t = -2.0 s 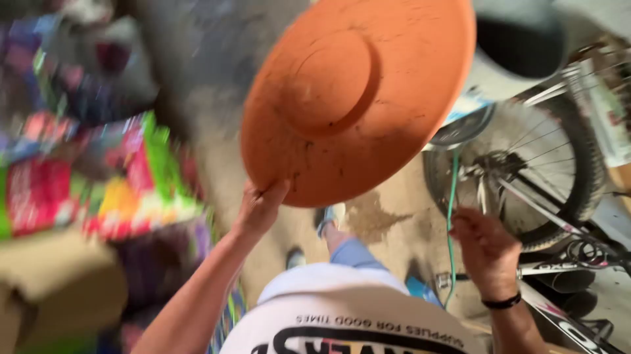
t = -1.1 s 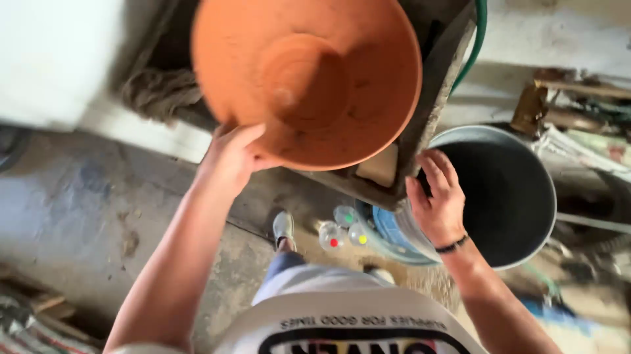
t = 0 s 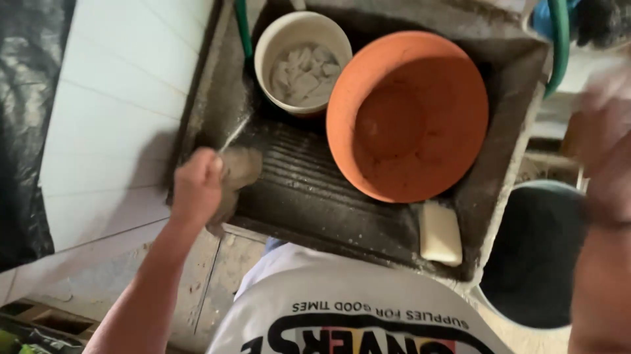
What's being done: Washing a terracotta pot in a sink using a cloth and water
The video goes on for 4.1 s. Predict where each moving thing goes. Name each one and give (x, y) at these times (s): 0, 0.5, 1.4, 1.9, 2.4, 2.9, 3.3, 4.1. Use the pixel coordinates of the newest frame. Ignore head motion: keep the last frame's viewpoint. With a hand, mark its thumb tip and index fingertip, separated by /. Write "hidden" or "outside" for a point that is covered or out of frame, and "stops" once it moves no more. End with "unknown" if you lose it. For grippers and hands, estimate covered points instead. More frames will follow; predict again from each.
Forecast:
orange terracotta-colored pot: (406, 117) (406, 117) (406, 117) (406, 117) (406, 117) (405, 120) (423, 111) (417, 114)
gray-beige cloth rag: (233, 177) (359, 93) (421, 104) (434, 102) (418, 127) (408, 106) (398, 64) (373, 84)
left hand: (215, 165)/(219, 170) (359, 39)/(358, 41) (429, 80)/(433, 61) (419, 96)/(419, 54) (350, 85)/(353, 71) (379, 82)/(372, 62) (385, 76)/(395, 51) (353, 117)/(359, 73)

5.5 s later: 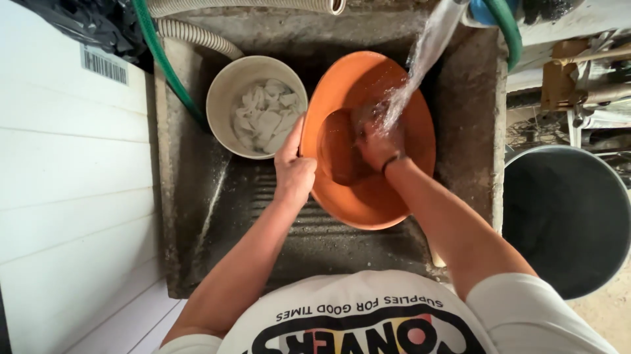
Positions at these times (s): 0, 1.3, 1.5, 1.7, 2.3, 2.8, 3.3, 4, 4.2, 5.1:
orange terracotta-colored pot: (367, 141) (375, 151) stops
gray-beige cloth rag: (367, 120) (403, 116) (389, 140) (406, 151) (386, 169) (413, 185) (442, 206) (374, 193) (376, 203) (367, 234)
cream bar of soap: (437, 256) (437, 256) (437, 256) (437, 256) (437, 256) (437, 256) (437, 256) (437, 256) (439, 233) (428, 231)
left hand: (315, 165)/(308, 114) (415, 113)/(412, 108) (401, 101)/(405, 106) (395, 107)/(408, 123) (400, 137)/(389, 143) (404, 208)/(389, 185) (373, 209)/(374, 201) (384, 190)/(379, 169) (384, 207)/(382, 183) (374, 238)/(376, 217)
right hand: (368, 138)/(365, 118) (553, 25)/(527, 27) (584, 67)/(532, 49) (508, 122)/(448, 111) (402, 123)/(398, 122) (445, 172)/(455, 165) (530, 197)/(562, 194) (417, 244)/(446, 240) (411, 243)/(446, 222) (416, 238)/(442, 209)

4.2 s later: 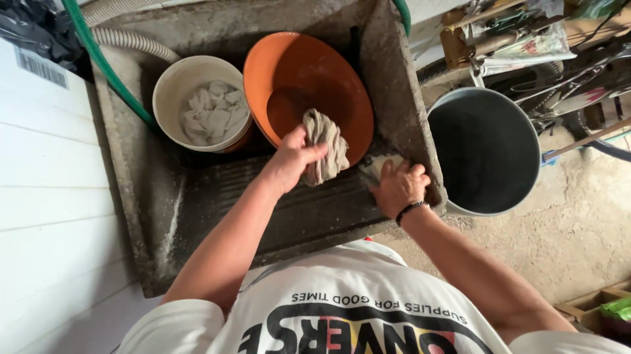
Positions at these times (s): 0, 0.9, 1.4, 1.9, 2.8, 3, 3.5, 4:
gray-beige cloth rag: (324, 146) (327, 182) (327, 139) (325, 146) (314, 129) (297, 126) (324, 146) (303, 152)
cream bar of soap: (388, 169) (379, 171) (338, 154) (329, 111) (332, 102) (317, 98) (344, 99) (331, 122)
left hand: (332, 145)/(327, 129) (333, 183)/(331, 168) (323, 136)/(349, 138) (276, 109)/(336, 113) (345, 108)/(307, 82) (356, 116)/(321, 89) (331, 137)/(309, 113) (312, 170)/(299, 147)
right hand: (370, 189)/(394, 164) (372, 182)/(388, 154) (345, 167)/(357, 136) (309, 137)/(315, 102) (322, 122)/(334, 85) (308, 120)/(320, 75) (327, 118)/(341, 83) (320, 137)/(328, 98)

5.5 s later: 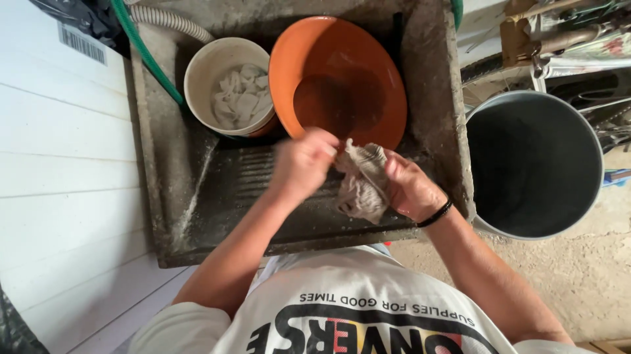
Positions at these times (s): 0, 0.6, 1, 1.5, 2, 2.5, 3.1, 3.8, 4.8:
orange terracotta-colored pot: (337, 88) (333, 86) (326, 43) (333, 103) (325, 121) (322, 121) (322, 123) (321, 118) (305, 120)
gray-beige cloth rag: (362, 182) (394, 203) (393, 206) (351, 180) (328, 146) (316, 167) (325, 163) (341, 148) (274, 187)
left hand: (329, 147)/(335, 144) (290, 125)/(272, 85) (265, 130)/(257, 64) (267, 168)/(260, 129) (267, 192)/(255, 160) (266, 193)/(254, 158) (263, 193)/(255, 160) (261, 185)/(248, 142) (270, 195)/(258, 174)
right hand: (378, 161)/(368, 146) (386, 207)/(383, 174) (388, 210)/(379, 177) (350, 177)/(345, 146) (339, 170)/(329, 151) (330, 165)/(317, 153) (338, 166)/(330, 156) (344, 174)/(339, 165) (285, 202)/(271, 188)

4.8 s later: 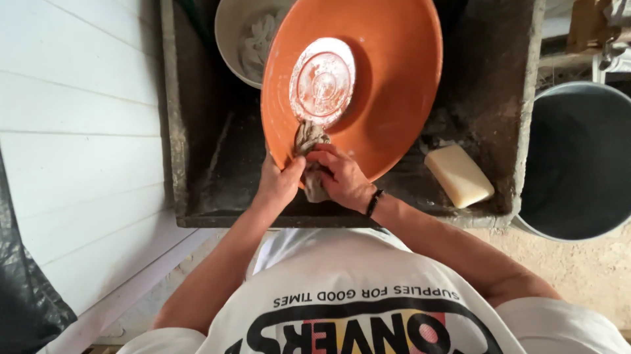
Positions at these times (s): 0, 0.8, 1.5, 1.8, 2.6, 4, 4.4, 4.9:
orange terracotta-colored pot: (350, 81) (356, 85) (351, 86) (352, 88) (346, 92) (342, 97) (343, 93) (336, 94)
gray-beige cloth rag: (312, 152) (375, 111) (317, 151) (376, 115) (368, 109) (333, 156) (374, 100) (354, 128)
left hand: (305, 160)/(293, 135) (303, 171)/(291, 142) (299, 167)/(287, 137) (301, 163)/(286, 131) (305, 188)/(304, 161) (323, 180)/(301, 154) (301, 188)/(291, 158) (299, 187)/(288, 159)
right hand: (321, 170)/(309, 153) (377, 133)/(368, 124) (330, 166)/(320, 154) (389, 135)/(379, 129) (372, 124)/(363, 112) (334, 179)/(322, 153) (378, 132)/(372, 113) (363, 142)/(346, 128)

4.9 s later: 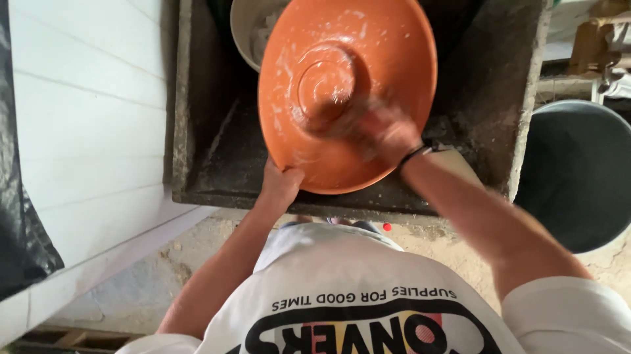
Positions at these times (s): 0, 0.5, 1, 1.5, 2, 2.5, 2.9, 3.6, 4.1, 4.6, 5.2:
orange terracotta-colored pot: (345, 87) (347, 86) (350, 85) (343, 87) (347, 83) (350, 87) (352, 83) (353, 86) (356, 83) (357, 90) (360, 81)
gray-beige cloth rag: (360, 120) (353, 124) (330, 136) (324, 147) (360, 119) (377, 109) (382, 105) (384, 96) (379, 103) (330, 69) (320, 79)
left hand: (300, 175)/(292, 146) (301, 173)/(294, 145) (303, 163)/(295, 143) (315, 157)/(300, 137) (301, 170)/(297, 141) (305, 169)/(300, 142) (306, 167)/(298, 141) (300, 177)/(298, 150) (307, 171)/(307, 141) (302, 168)/(302, 142) (303, 167)/(301, 140)
right hand: (367, 135)/(352, 120) (359, 144)/(351, 128) (347, 159)/(332, 145) (321, 167)/(314, 143) (342, 148)/(334, 131) (341, 162)/(331, 141) (377, 143)/(368, 127) (380, 126)/(377, 115) (362, 137)/(358, 128) (336, 83)/(326, 73) (325, 95)/(321, 88)

